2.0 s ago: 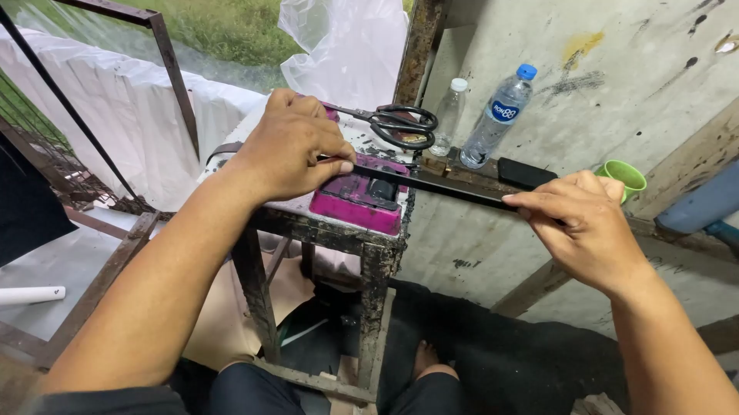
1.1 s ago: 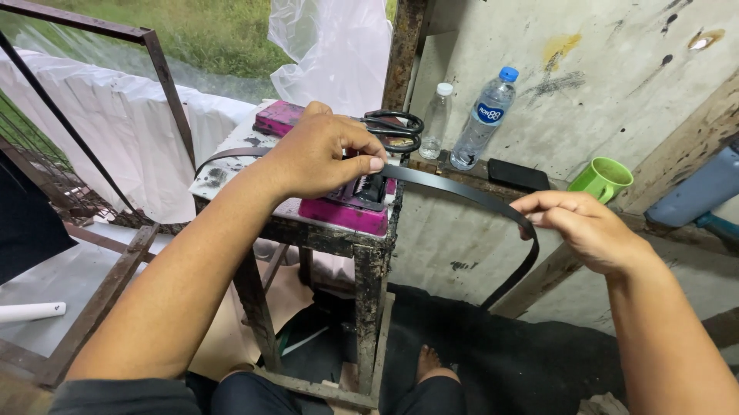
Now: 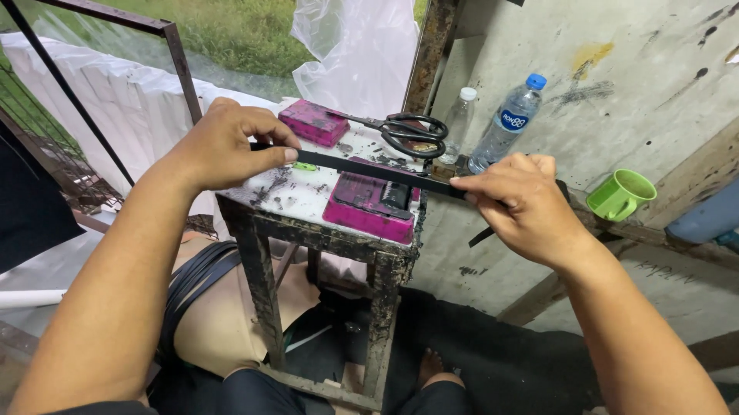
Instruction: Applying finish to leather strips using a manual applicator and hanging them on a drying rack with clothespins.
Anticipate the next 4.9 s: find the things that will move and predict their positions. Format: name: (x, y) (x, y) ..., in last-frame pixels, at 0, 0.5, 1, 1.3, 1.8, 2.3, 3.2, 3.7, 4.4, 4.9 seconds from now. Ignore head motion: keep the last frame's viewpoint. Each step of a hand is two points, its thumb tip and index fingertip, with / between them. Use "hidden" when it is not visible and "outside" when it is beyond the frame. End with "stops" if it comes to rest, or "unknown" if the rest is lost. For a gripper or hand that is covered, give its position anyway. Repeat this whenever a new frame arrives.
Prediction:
black leather strip: (375, 172) (371, 175) (412, 186) (441, 194) (479, 204) (505, 192) (412, 177) (399, 181) (457, 197) (494, 206)
left hand: (292, 155)/(297, 149) (295, 155)/(294, 150) (337, 168)/(339, 162) (365, 177)/(366, 175) (400, 185)/(399, 184) (420, 167)/(418, 173) (317, 156)/(321, 148) (311, 159)/(314, 153) (379, 183)/(379, 175) (406, 180)/(408, 178)
right hand: (472, 195)/(457, 187) (467, 195)/(449, 192) (506, 211)/(487, 205) (540, 221)/(520, 213) (580, 232)/(555, 225) (574, 224)/(547, 217) (488, 198)/(473, 189) (474, 200)/(457, 192) (537, 214)/(517, 210) (556, 224)/(543, 215)

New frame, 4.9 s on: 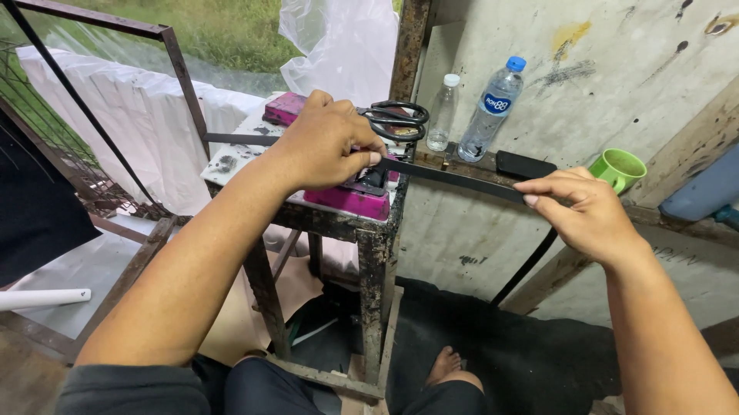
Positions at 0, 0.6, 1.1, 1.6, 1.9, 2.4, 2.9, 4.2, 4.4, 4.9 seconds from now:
black leather strip: (468, 182) (478, 183) (430, 167) (395, 163) (391, 164) (433, 175) (473, 185) (433, 168) (415, 164) (401, 165)
left hand: (379, 160)/(383, 158) (399, 151)/(402, 152) (336, 146)/(343, 142) (281, 138)/(283, 131) (284, 141)/(287, 135) (331, 155)/(331, 149) (370, 166)/(371, 159) (335, 136)/(339, 132) (299, 133)/(299, 130) (279, 135)/(279, 133)
right hand: (531, 198)/(519, 191) (503, 182)/(479, 185) (468, 174)/(453, 173) (440, 175)/(431, 167) (441, 173)/(430, 168) (488, 185)/(469, 182) (530, 199)/(511, 194) (469, 177)/(458, 176) (457, 179)/(443, 170) (446, 175)/(428, 168)

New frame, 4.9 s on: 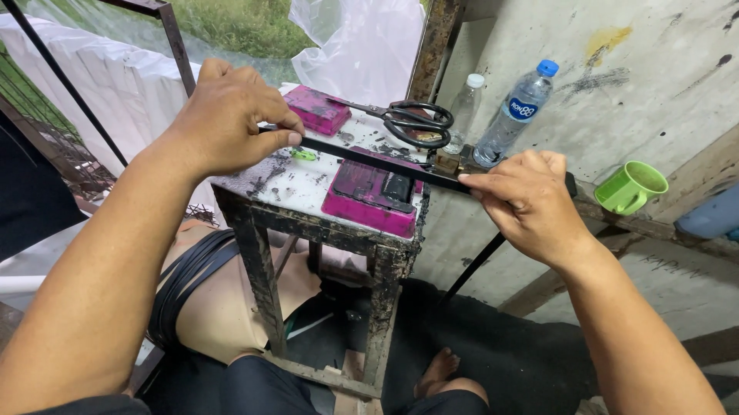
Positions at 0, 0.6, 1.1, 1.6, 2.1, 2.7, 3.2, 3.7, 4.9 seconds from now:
black leather strip: (433, 179) (471, 190) (524, 204) (539, 209) (573, 215) (607, 196) (605, 151) (588, 150) (609, 255)
left hand: (300, 140)/(299, 137) (340, 156)/(342, 149) (391, 177)/(393, 171) (377, 173)/(379, 166) (411, 174)/(413, 175) (437, 182)/(444, 179) (416, 159)/(420, 156) (407, 162)/(401, 165) (465, 154)/(472, 153)
right hand: (480, 191)/(461, 184) (516, 202)/(502, 194) (568, 215)/(556, 207) (589, 221)/(577, 215) (633, 228)/(620, 221) (680, 188)/(674, 185) (670, 152)/(664, 148) (632, 158)/(625, 153) (605, 209)/(605, 189)

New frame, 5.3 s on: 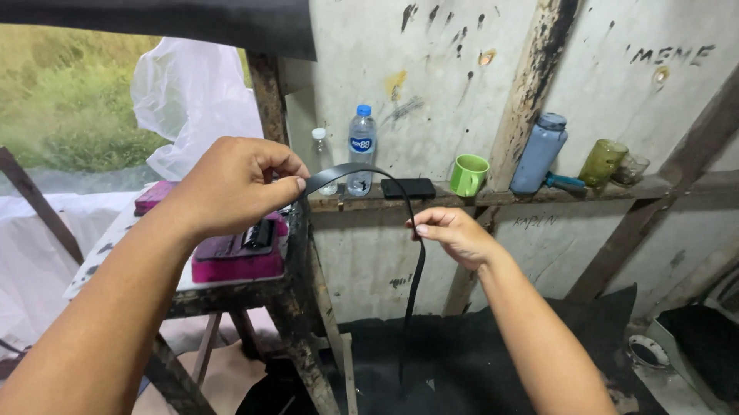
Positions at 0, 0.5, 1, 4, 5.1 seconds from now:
black leather strip: (420, 248) (430, 225) (491, 185) outside outside
left hand: (299, 183)/(304, 187) (373, 174)/(366, 178) (445, 127)/(449, 132) outside unknown
right hand: (418, 230)/(410, 222) (428, 202)/(413, 199) (479, 180)/(461, 176) outside unknown

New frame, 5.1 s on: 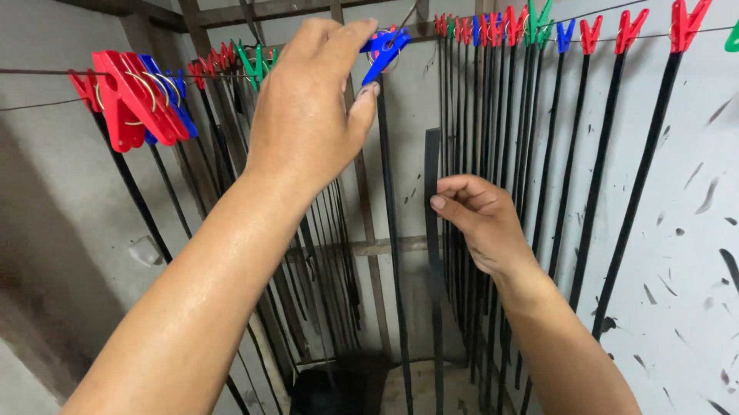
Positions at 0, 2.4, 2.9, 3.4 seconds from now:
black leather strip: (435, 277) (411, 240) (411, 248) (405, 239)
left hand: (365, 93)/(369, 26) (329, 34)/(361, 35) unknown
right hand: (436, 201)/(435, 188) (427, 216)/(406, 194) (434, 242)/(404, 228) (437, 263)/(408, 252)

